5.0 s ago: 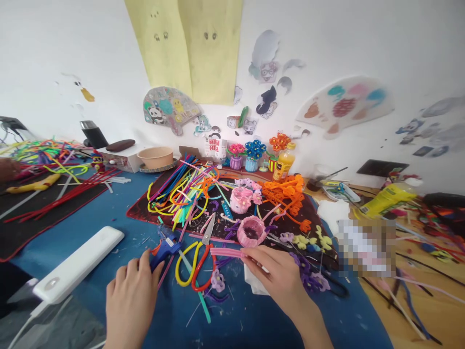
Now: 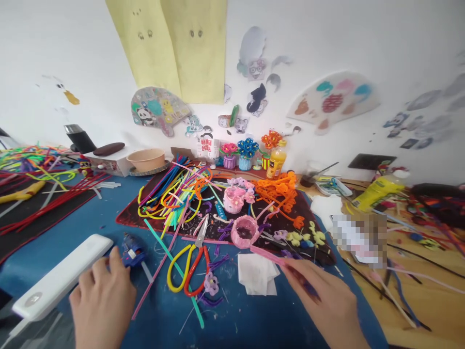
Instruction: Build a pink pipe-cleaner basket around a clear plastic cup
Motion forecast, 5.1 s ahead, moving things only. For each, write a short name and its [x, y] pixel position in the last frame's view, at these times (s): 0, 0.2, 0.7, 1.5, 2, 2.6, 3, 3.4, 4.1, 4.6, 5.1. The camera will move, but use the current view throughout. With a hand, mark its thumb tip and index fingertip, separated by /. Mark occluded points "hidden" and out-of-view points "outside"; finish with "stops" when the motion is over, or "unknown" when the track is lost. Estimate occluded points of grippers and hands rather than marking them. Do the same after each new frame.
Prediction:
blue hot glue gun: [131, 255] [126, 263] stops
pink pipe-cleaner basket on a plastic cup: [245, 232] [245, 232] [248, 217] [253, 220] [252, 222] [257, 235] [258, 250] [256, 254] [252, 257] [258, 251] [260, 253]
short pink pipe cleaner: [267, 255] [281, 262] [295, 261] [281, 240] [268, 238] [262, 242] [261, 248] [260, 252] hidden hidden hidden
left hand: [132, 264]/[128, 248] [203, 234]/[227, 222] [244, 222]/[244, 223] [246, 230]/[250, 229] [253, 241]/[254, 241] [253, 246]/[254, 250] [258, 248]/[258, 249] [254, 244]/[254, 246] [253, 242]/[250, 245] [251, 232]/[257, 219] [269, 272]/[271, 234]
right hand: [286, 270]/[282, 266] [308, 281]/[300, 275] [322, 278]/[314, 274] [303, 253]/[296, 256] [288, 241]/[279, 249] [271, 236]/[274, 240] [270, 248]/[266, 234] [266, 251]/[264, 238] [260, 260]/[257, 241] [262, 243]/[263, 247] [268, 237]/[266, 246]

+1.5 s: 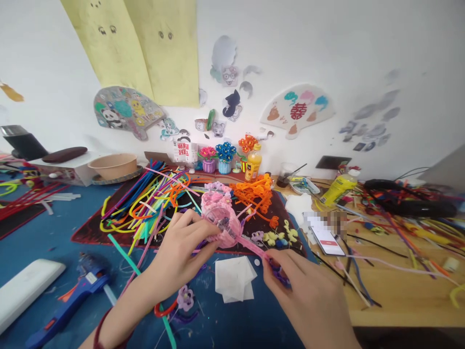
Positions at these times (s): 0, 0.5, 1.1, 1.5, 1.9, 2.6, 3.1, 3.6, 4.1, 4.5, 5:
pink pipe-cleaner basket on a plastic cup: [225, 228] [224, 230] [228, 243] [227, 260] [225, 264] [221, 268] [229, 260] [230, 263] [226, 269] [228, 275] [227, 260]
short pink pipe cleaner: [251, 246] [238, 245] [232, 250] [229, 258] [228, 262] hidden hidden hidden hidden hidden hidden
left hand: [217, 239]/[221, 238] [224, 251]/[226, 250] [223, 256]/[224, 260] [226, 258]/[227, 259] [222, 255]/[223, 257] [220, 253]/[221, 255] [221, 241]/[228, 227] [238, 282]/[239, 241] [234, 289]/[234, 247] [236, 290]/[236, 252] [230, 284]/[232, 247]
right hand: [270, 257]/[266, 260] [254, 248]/[249, 256] [241, 244]/[244, 247] [238, 256]/[234, 243] [233, 260]/[231, 247] [228, 271]/[228, 250] [232, 252]/[235, 255] [236, 245]/[238, 253] [233, 245]/[229, 256] [232, 249]/[226, 259] [235, 252]/[233, 250]

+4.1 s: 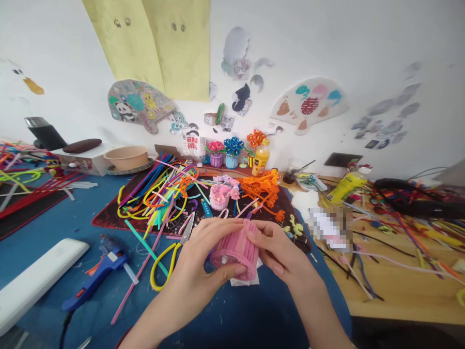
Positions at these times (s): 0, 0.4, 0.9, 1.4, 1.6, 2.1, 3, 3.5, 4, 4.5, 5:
pink pipe-cleaner basket on a plastic cup: [237, 251] [238, 256] [239, 244] [240, 242] [241, 243] [241, 248] [229, 243] [229, 244] [256, 229] [238, 234] [238, 228]
short pink pipe cleaner: hidden hidden hidden hidden hidden hidden hidden hidden [198, 239] [198, 239] [210, 239]
left hand: [245, 268]/[246, 231] [247, 269]/[247, 235] [241, 263]/[243, 231] [240, 251]/[233, 214] [243, 251]/[233, 214] [246, 250]/[231, 215] [214, 241]/[216, 223] [213, 251]/[213, 226] [177, 263]/[180, 245] [185, 241]/[190, 242] [208, 238]/[205, 238]
right hand: [244, 230]/[239, 241] [244, 233]/[236, 243] [247, 235]/[243, 236] [240, 243]/[240, 235] [242, 236]/[244, 243] [248, 226]/[239, 228] [231, 260]/[235, 212] [227, 259]/[229, 223] [242, 237]/[262, 217] [232, 238]/[249, 218] [242, 268]/[244, 255]

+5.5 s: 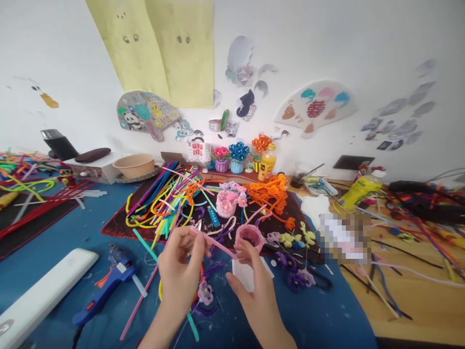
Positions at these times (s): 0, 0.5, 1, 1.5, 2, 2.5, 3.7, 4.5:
short pink pipe cleaner: [214, 242] [215, 260] [220, 266] [239, 263] [244, 270] [245, 259] [246, 257] [242, 254]
left hand: [202, 234]/[202, 238] [217, 258]/[218, 257] [217, 267]/[221, 267] [240, 279]/[239, 302] [249, 282]/[239, 311] [240, 267]/[238, 260] [231, 274]/[239, 258] [232, 255]/[234, 256]
right hand: [231, 271]/[236, 245] [234, 263]/[228, 258] [252, 255]/[243, 252] [247, 252]/[242, 260] [244, 260]/[239, 264] [246, 246]/[243, 256] [255, 250]/[251, 255] [254, 250]/[251, 254]

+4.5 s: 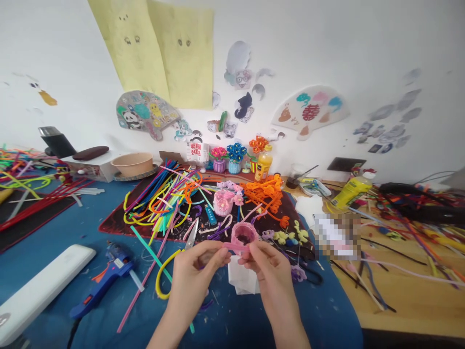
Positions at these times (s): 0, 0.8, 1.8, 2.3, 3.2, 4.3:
short pink pipe cleaner: [236, 248] [230, 253] [232, 252] [233, 249] [236, 248] [224, 257]
left hand: [228, 249]/[229, 251] [224, 253]/[230, 255] [234, 249]/[235, 255] [234, 249]/[235, 253] [230, 253]/[233, 242] [192, 248]/[192, 245]
right hand: [248, 245]/[246, 249] [233, 253]/[234, 270] [236, 254]/[237, 276] [236, 252]/[235, 273] [236, 253]/[234, 259] [244, 261]/[237, 262]

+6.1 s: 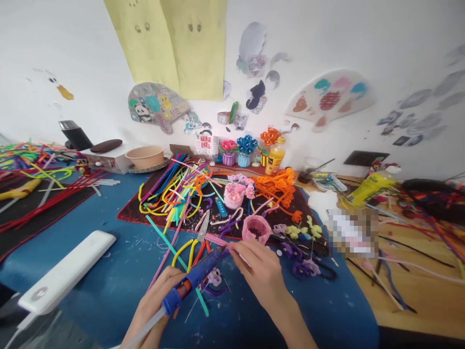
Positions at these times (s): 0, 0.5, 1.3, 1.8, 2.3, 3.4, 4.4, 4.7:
blue hot glue gun: hidden hidden [189, 277] [187, 278] [186, 277] [148, 251] [154, 255] [154, 255]
pink pipe-cleaner basket on a plastic cup: [256, 230] [256, 230] [256, 230] [256, 230] [256, 230] [256, 230] [250, 219] [251, 221]
short pink pipe cleaner: [218, 241] [221, 241] [223, 241] [224, 243] [226, 243] [273, 250] [273, 239] [271, 239]
right hand: [235, 249]/[227, 249] [237, 250]/[230, 252] [240, 252]/[235, 255] [241, 253]/[236, 255] [245, 254]/[238, 255] [291, 263]/[287, 266] [290, 251]/[284, 256] [283, 250]/[279, 256]

